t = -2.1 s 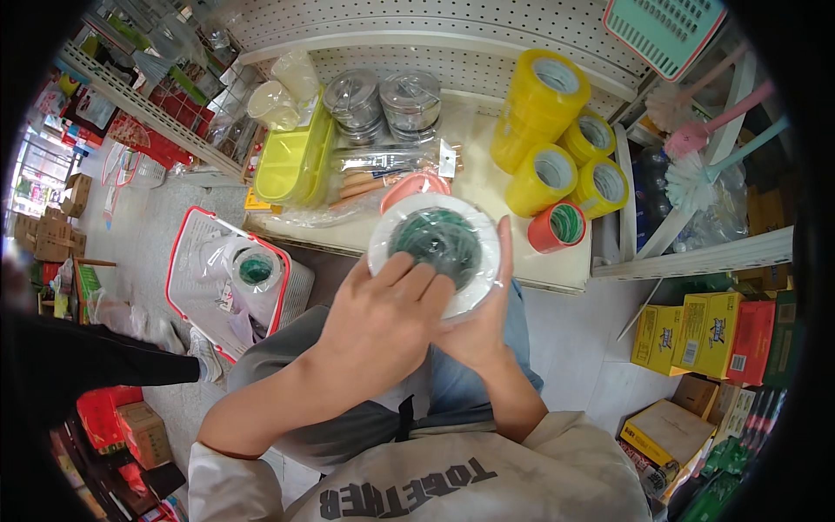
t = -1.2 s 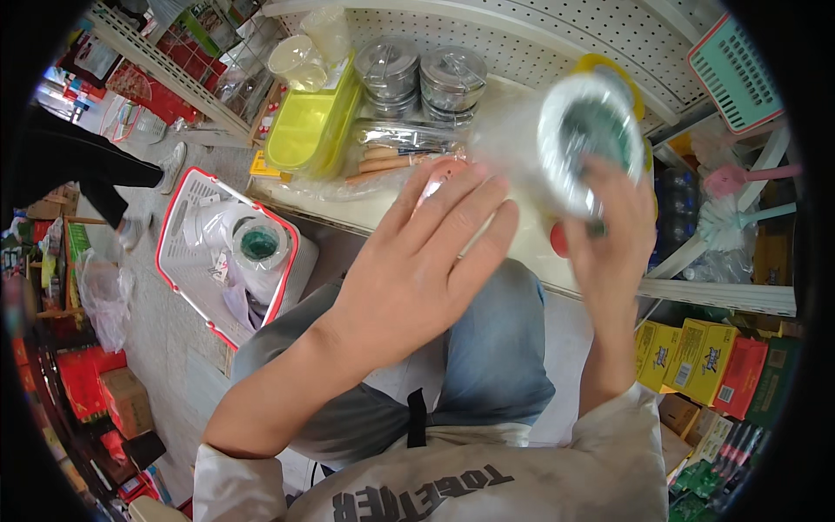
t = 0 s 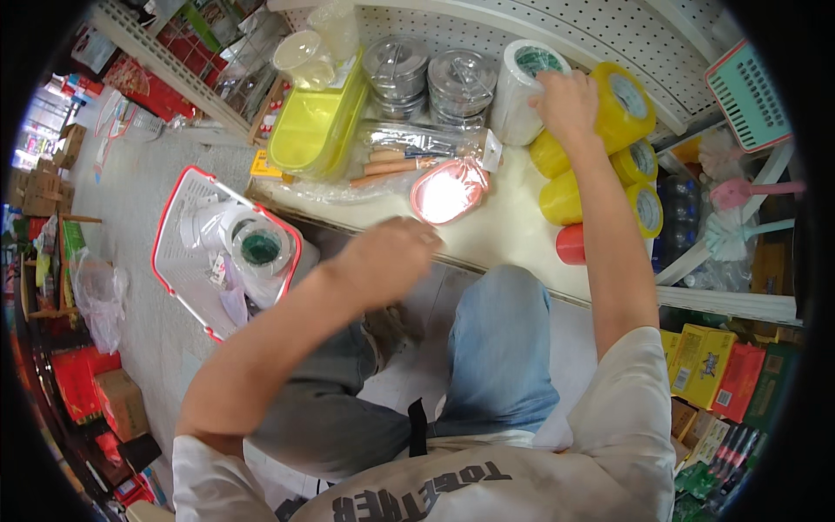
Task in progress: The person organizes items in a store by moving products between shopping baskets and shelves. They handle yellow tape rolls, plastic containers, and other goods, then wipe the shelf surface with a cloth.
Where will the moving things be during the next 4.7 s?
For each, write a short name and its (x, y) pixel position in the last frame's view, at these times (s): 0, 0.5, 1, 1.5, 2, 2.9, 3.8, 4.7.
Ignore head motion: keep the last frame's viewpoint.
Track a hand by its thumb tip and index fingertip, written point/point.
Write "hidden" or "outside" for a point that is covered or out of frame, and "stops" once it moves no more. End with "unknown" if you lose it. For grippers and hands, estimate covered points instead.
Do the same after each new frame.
wrapped stack of white tape rolls: (262, 257) (262, 257) (262, 257) (262, 257) (262, 257) (277, 260) (338, 160) (545, 163)
left hand: (417, 270)/(428, 244) (384, 175)/(379, 148) (397, 185)/(386, 143) (390, 188)/(384, 150) (379, 181)/(376, 155) (232, 259)/(244, 271) (259, 212)/(278, 194) (459, 233)/(462, 220)
right hand: (535, 97)/(539, 82) (545, 101)/(549, 86) (550, 95)/(550, 89) (549, 100)/(552, 89) (544, 98)/(545, 102) (464, 252)/(468, 234) (353, 240)/(385, 211) (552, 178)/(567, 154)

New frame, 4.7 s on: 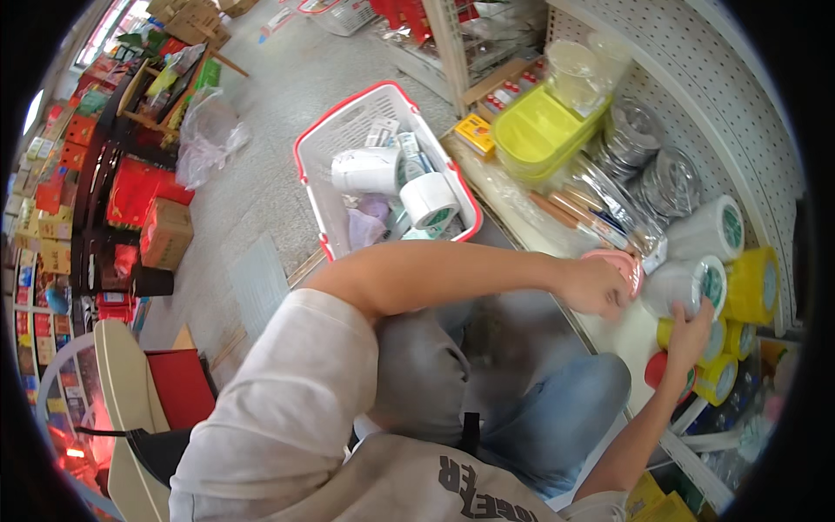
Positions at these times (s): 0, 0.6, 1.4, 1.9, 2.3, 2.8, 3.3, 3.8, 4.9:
wrapped stack of white tape rolls: (367, 171) (373, 174) (598, 286) (668, 356) (654, 320) stops
short white tape roll: (429, 202) (429, 202) (429, 202) (429, 202) (429, 202) (429, 202) (400, 160) (608, 356) (739, 207)
left hand: (608, 305)/(612, 295) (354, 168)/(345, 177) (550, 333)/(578, 316) (617, 375)/(651, 368) (517, 197)/(529, 173) (400, 223)/(377, 185) (397, 174)/(381, 161) (579, 346)/(573, 272) (353, 177)/(353, 175)
right hand: (684, 303)/(705, 292) (647, 309)/(666, 294) (561, 354)/(648, 302) (637, 372)/(660, 374) (630, 342)/(649, 337) (636, 340)/(662, 332) (645, 372)/(689, 365) (546, 385)/(648, 345) (741, 204)/(764, 206)

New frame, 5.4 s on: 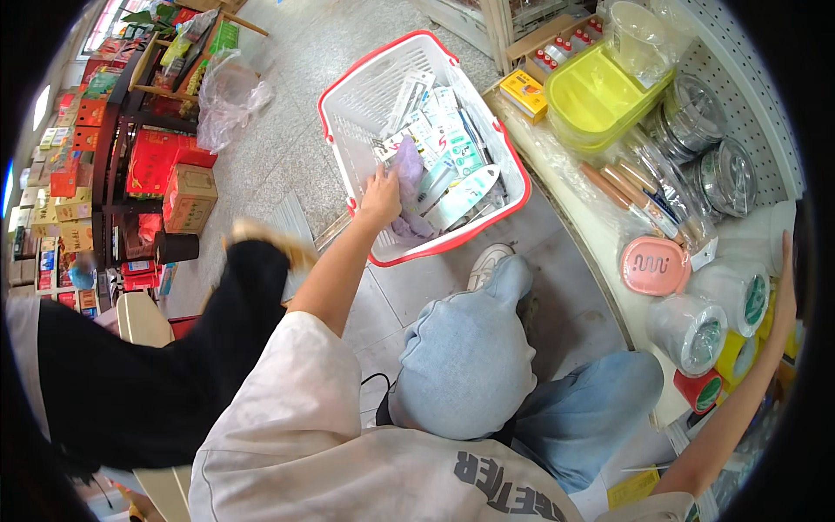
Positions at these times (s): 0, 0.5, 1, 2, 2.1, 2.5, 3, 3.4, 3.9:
purple cloth: (407, 189) (392, 150) (556, 201) (611, 303) (614, 338) (657, 379) (646, 444) (631, 453) (637, 403)
left hand: (393, 199)/(393, 178) (364, 153)/(365, 136) (525, 220)/(531, 201) (569, 386)/(608, 366) (569, 396)/(611, 373) (564, 302)/(586, 280) (553, 284)/(564, 270) (551, 268)/(561, 258) (436, 240)/(436, 200)

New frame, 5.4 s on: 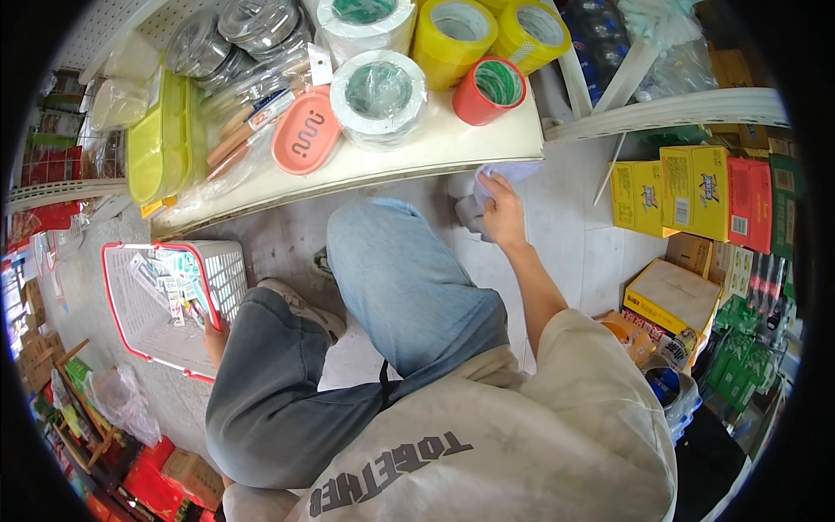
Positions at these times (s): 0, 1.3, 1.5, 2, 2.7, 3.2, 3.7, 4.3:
purple cloth: (493, 191) (557, 228) (530, 215) (478, 183) (515, 184) (455, 184) (513, 191) (463, 198)
white shopping basket with red rim: (172, 305) (172, 306) (172, 305) (174, 306) (177, 306) (177, 312) (176, 339) (175, 339)
left hand: (221, 318)/(214, 312) (219, 319)/(212, 312) (219, 318)/(211, 311) (220, 318)/(214, 313) (220, 326)/(218, 319) (218, 348)/(215, 338) (216, 368)/(212, 361) (214, 364)/(213, 359)
right hand: (495, 197)/(485, 177) (589, 218)/(580, 211) (548, 202)/(545, 187) (466, 197)/(470, 167) (508, 194)/(507, 166) (460, 204)/(439, 181) (525, 192)/(518, 167) (475, 203)/(464, 172)

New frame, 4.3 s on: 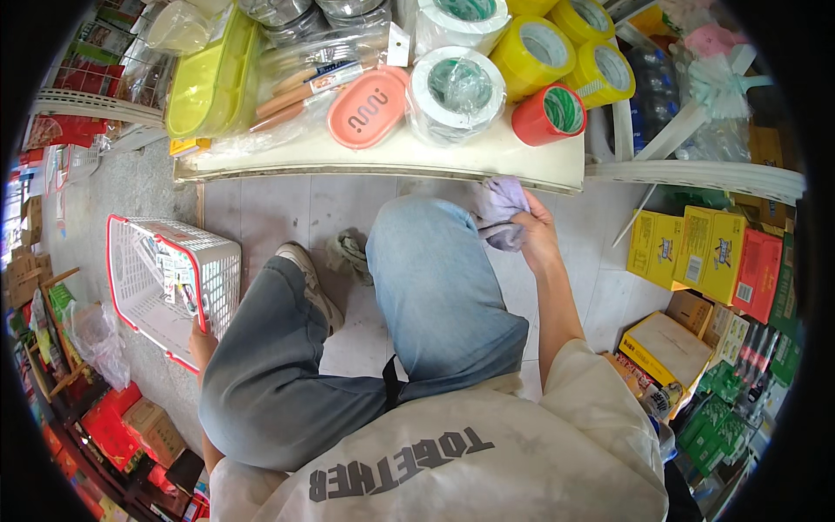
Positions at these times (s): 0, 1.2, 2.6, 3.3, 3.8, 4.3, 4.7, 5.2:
purple cloth: (501, 211) (509, 215) (441, 191) (414, 210) (447, 214) (486, 211) (425, 196) (323, 193)
right hand: (512, 218)/(507, 187) (526, 195)/(530, 189) (437, 194)/(465, 176) (441, 206)/(447, 186) (473, 217)/(477, 191) (516, 190)/(525, 190) (430, 185)/(459, 173) (317, 194)/(333, 170)

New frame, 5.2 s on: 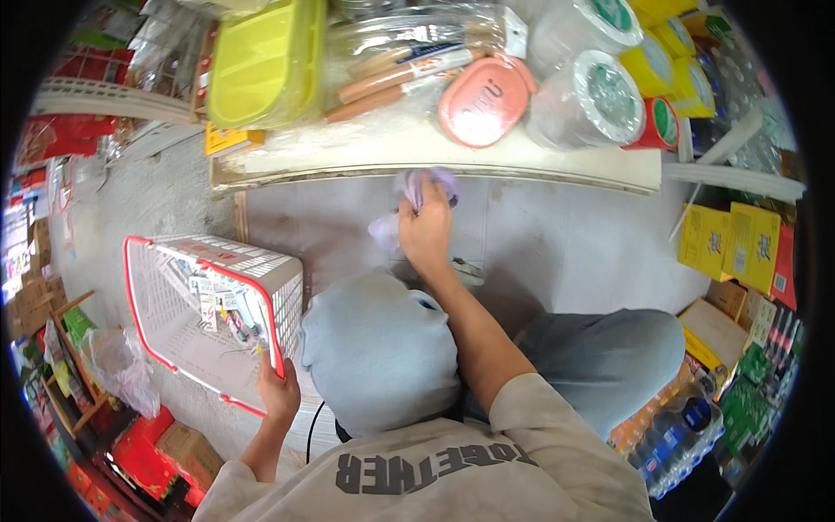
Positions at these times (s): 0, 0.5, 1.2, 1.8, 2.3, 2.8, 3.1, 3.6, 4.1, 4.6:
purple cloth: (417, 200) (462, 209) (375, 205) (367, 222) (374, 229) (371, 226) (357, 234) (310, 239) (344, 175) (455, 182)
white shopping basket with red rim: (213, 317) (218, 312) (203, 307) (195, 306) stops
left hand: (286, 360)/(281, 355) (284, 371)/(279, 356) (290, 370)/(264, 344) (322, 239)/(310, 199) (310, 236)/(307, 223) (348, 286)/(333, 251) (353, 255)/(337, 238) (311, 249)/(311, 230) (271, 286)/(261, 271) (270, 285)/(263, 270)
right hand: (411, 201)/(427, 173) (474, 198)/(481, 181) (367, 202)/(378, 172) (383, 202)/(367, 190) (385, 217)/(379, 214) (355, 203)/(349, 208) (341, 203)/(339, 206) (313, 246)/(292, 218) (317, 210)/(299, 187) (435, 208)/(416, 177)

